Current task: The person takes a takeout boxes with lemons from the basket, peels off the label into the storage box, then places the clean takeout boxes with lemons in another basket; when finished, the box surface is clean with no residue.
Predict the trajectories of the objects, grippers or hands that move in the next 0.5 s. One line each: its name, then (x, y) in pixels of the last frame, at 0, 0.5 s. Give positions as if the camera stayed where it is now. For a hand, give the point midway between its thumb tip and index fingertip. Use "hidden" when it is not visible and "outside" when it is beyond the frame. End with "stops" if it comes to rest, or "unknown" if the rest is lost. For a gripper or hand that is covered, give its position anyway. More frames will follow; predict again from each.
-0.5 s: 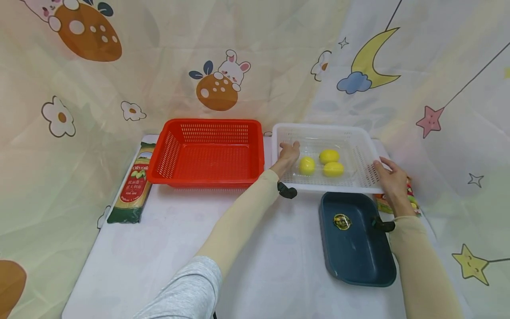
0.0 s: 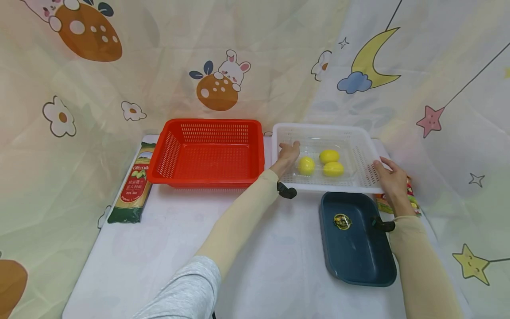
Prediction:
left hand: (290, 142) (296, 131)

